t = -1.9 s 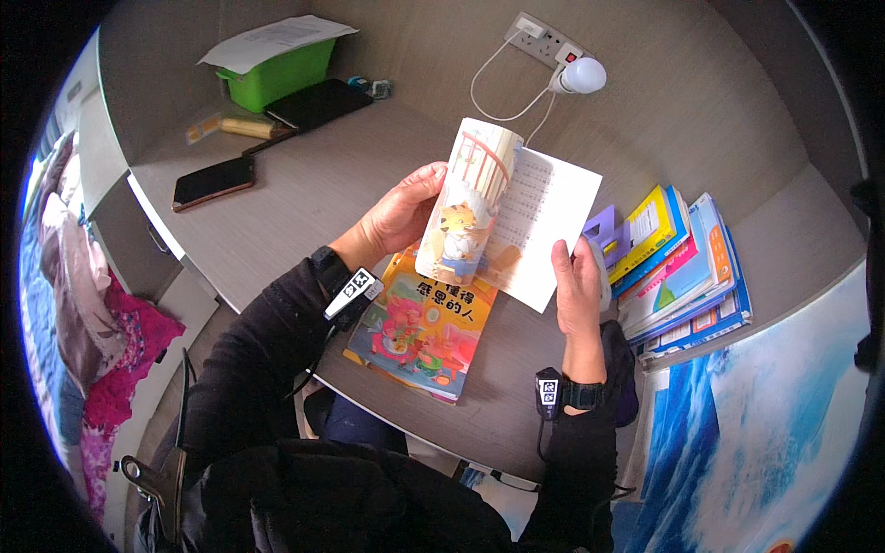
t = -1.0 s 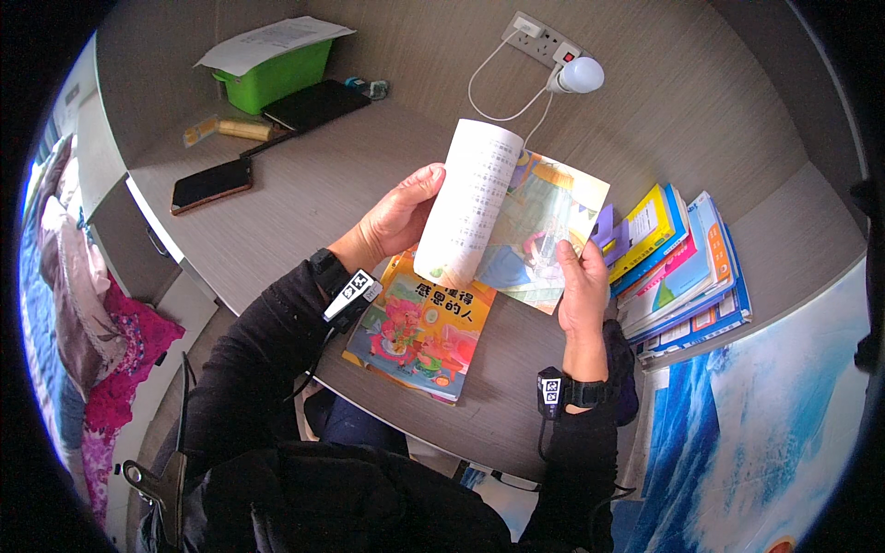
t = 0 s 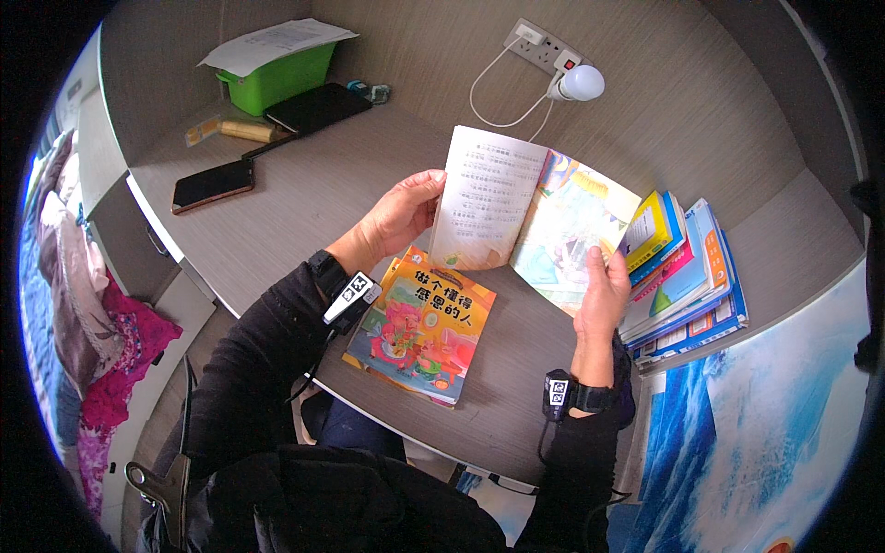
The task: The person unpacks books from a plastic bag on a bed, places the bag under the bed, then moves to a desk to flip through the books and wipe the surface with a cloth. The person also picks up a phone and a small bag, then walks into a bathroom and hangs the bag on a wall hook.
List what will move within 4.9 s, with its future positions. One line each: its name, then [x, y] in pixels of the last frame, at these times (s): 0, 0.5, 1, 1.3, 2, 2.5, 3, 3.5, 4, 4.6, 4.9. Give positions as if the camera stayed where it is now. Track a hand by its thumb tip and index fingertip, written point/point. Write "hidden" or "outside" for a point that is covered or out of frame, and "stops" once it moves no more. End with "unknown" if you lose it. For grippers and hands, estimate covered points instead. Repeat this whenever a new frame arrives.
orange picture book: [528, 214] [532, 226] [510, 229] [523, 250] [634, 222] [634, 232] [612, 224] stops
yellow picture book titled 做个懂得感恩的人: [422, 326] [422, 326] [422, 326] [422, 326] [422, 326] [422, 326] [422, 326] [422, 326] [422, 326] [452, 314] [470, 284]
crumpled clear plastic wrapper: hidden hidden [586, 279] [586, 279] [586, 279] [586, 279] [586, 279] [607, 315] [591, 299] stops
left hand: [447, 176]/[462, 184] [462, 203]/[470, 211] [488, 274]/[506, 270] [478, 269]/[494, 259] [462, 265]/[470, 264] [457, 255]/[463, 256] [453, 258]/[457, 258] [446, 266]/[453, 261] [445, 270]/[448, 267] [458, 237]/[459, 236] [457, 212]/[459, 214]
right hand: [595, 249]/[593, 235] [587, 248]/[583, 236] [495, 260]/[531, 224] [520, 283]/[524, 284] [630, 261]/[635, 265] [595, 268]/[602, 273] [566, 271]/[571, 253] [605, 331]/[609, 318] [507, 299]/[510, 289] [526, 266]/[503, 269] [538, 261]/[502, 268]

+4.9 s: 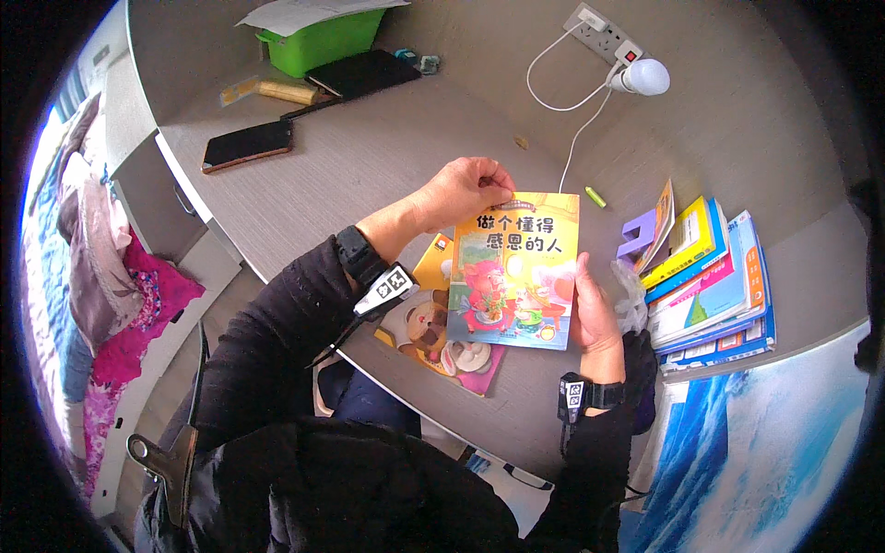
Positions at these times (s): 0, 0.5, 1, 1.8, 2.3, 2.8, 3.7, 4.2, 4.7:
yellow picture book titled 做个懂得感恩的人: [514, 270] [561, 223] [550, 192] [574, 221] [574, 209] [581, 200] [588, 203] [586, 200] [563, 228]
left hand: [507, 193]/[508, 194] [507, 168]/[509, 163] [544, 263]/[547, 220] [518, 190]/[531, 199] [508, 172]/[529, 181] [501, 164]/[523, 171] [490, 161]/[508, 173] [498, 163]/[517, 177] [524, 236]/[543, 186]
right hand: [584, 254]/[546, 256] [600, 249]/[584, 237] [523, 253]/[576, 209] [600, 250]/[599, 232] [607, 256]/[607, 234] [636, 256]/[625, 237] [635, 255]/[634, 236] [633, 251]/[630, 234] [620, 254]/[573, 231]

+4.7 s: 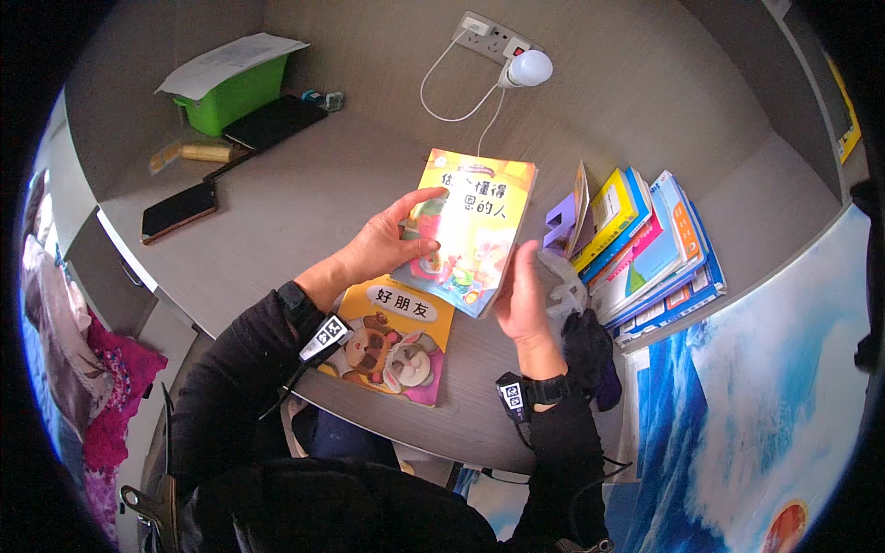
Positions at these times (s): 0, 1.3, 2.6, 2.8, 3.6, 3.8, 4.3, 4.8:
yellow picture book titled 做个懂得感恩的人: [466, 232] [588, 204] [575, 206] stops
yellow picture book titled 好朋友: [390, 339] [390, 339] [434, 241] [425, 242] [474, 187] [477, 192] [458, 202] [459, 198]
left hand: [438, 248]/[447, 197] [418, 241]/[424, 226] [414, 194]/[415, 194] [410, 187]/[418, 184] [379, 161]/[414, 170] [393, 172]/[417, 178] [403, 183]/[424, 189] [390, 171]/[410, 176]
right hand: [536, 243]/[486, 233] [595, 223]/[600, 232] [487, 257]/[473, 254] [487, 251]/[475, 250] [577, 221]/[565, 219] [567, 224]/[557, 219] [518, 232]/[512, 223] [545, 232]/[531, 218]

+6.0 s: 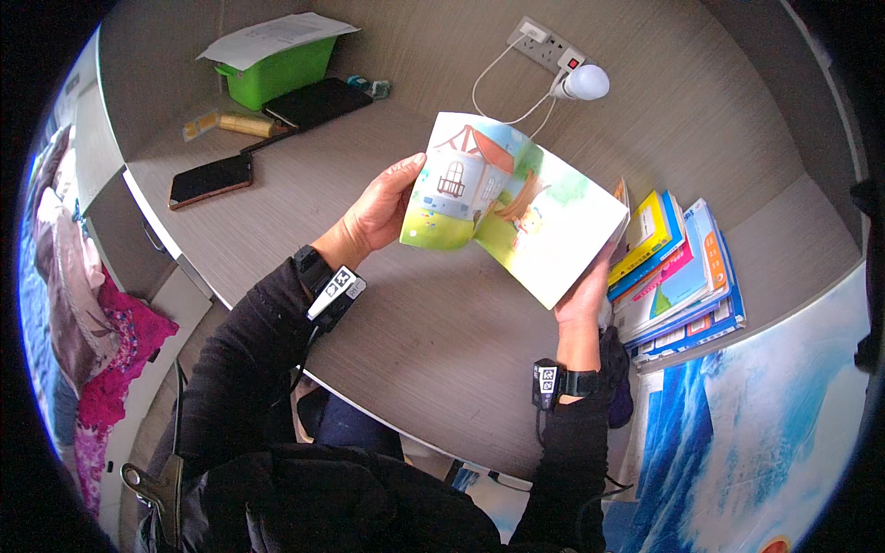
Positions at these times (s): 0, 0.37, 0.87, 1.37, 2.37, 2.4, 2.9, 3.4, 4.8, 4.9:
yellow picture book titled 好朋友: [509, 202] [511, 197] [506, 204] [534, 229] [699, 228] [701, 234] [628, 232] [640, 225] hidden hidden
crumpled clear plastic wrapper: [599, 298] [599, 298] [599, 298] [599, 298] [599, 298] [599, 298] [599, 298] [599, 298] [453, 338] [428, 338]
left hand: [423, 156]/[452, 161] [422, 156]/[450, 163] [423, 158]/[449, 167] [468, 224]/[470, 203] [447, 221]/[453, 221] [446, 220]/[452, 222] [442, 227]/[446, 230] [443, 228]/[447, 232] [453, 311]/[479, 278] [434, 306]/[462, 280]
right hand: [610, 244]/[583, 226] [589, 239]/[590, 224] [573, 245]/[574, 229] [569, 242]/[553, 223] [651, 251]/[635, 254] [655, 254]/[640, 257] [613, 263]/[615, 263] [614, 246]/[611, 257] [446, 306]/[445, 286] [437, 317]/[438, 288]

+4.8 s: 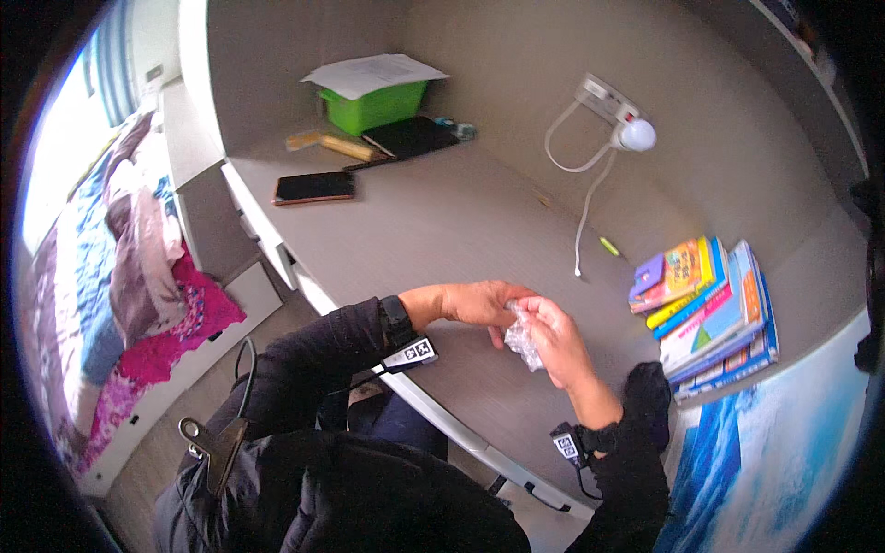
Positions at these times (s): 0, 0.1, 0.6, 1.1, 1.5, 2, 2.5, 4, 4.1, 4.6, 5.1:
crumpled clear plastic wrapper: [524, 337] [504, 334] [402, 303] [308, 274] [279, 236] [282, 244] [284, 252] [436, 312] [437, 312] [470, 310] [336, 232]
smartphone with orange back: [314, 188] [314, 188] [314, 188] [314, 188] [314, 188] [329, 190] [359, 222] [482, 230] [477, 229] [464, 238] [344, 186]
left hand: [522, 326]/[546, 302] [506, 320]/[531, 303] [436, 290]/[460, 287] [350, 244]/[358, 244] [321, 205]/[326, 202] [309, 212]/[307, 180] [343, 250]/[332, 218] [480, 247]/[463, 245] [474, 241]/[468, 247] [437, 240]/[445, 248] [325, 183]/[334, 188]
right hand: [516, 321]/[517, 305] [509, 328]/[511, 305] [439, 315]/[435, 298] [412, 337]/[402, 320] [398, 303]/[388, 287] [391, 274]/[384, 267] [407, 281]/[398, 273] [494, 219]/[495, 192] [487, 218]/[493, 198] [461, 218]/[466, 222] [449, 219]/[446, 224]

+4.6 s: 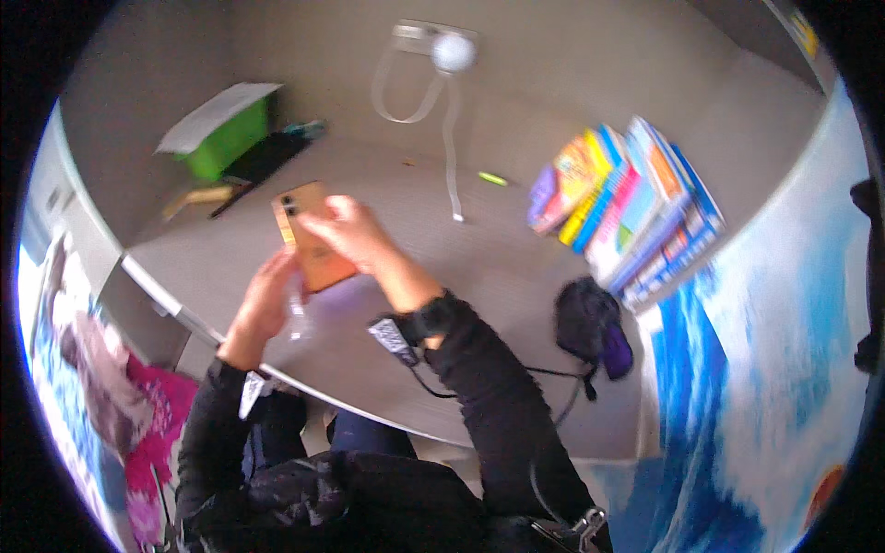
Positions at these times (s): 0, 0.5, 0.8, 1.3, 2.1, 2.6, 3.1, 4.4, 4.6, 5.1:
crumpled clear plastic wrapper: [296, 311] [205, 281] [181, 283] [191, 278] [204, 303] hidden hidden hidden hidden [196, 328]
smartphone with orange back: [314, 236] [218, 234] [193, 245] [201, 236] [187, 229] stops
black and purple cloth: [592, 328] [592, 328] [592, 328] [582, 330] [291, 337] [367, 170] [337, 223] [324, 272] [486, 360] [454, 292]
left hand: [294, 250]/[308, 253] [200, 239]/[211, 239] [175, 255]/[181, 252] [184, 240]/[186, 243] [223, 262]/[207, 251] [219, 282]/[198, 247] [218, 299]/[202, 261] [204, 319]/[215, 288] [221, 325]/[233, 291] [242, 304]/[254, 286]
right hand: [305, 219]/[319, 219] [291, 225]/[297, 231] [302, 226]/[306, 229] [543, 298]/[556, 275] [300, 374]/[272, 344] [358, 171]/[377, 157] [333, 242]/[334, 221] [293, 294]/[311, 270] [464, 347]/[491, 340] [450, 267]/[482, 270]

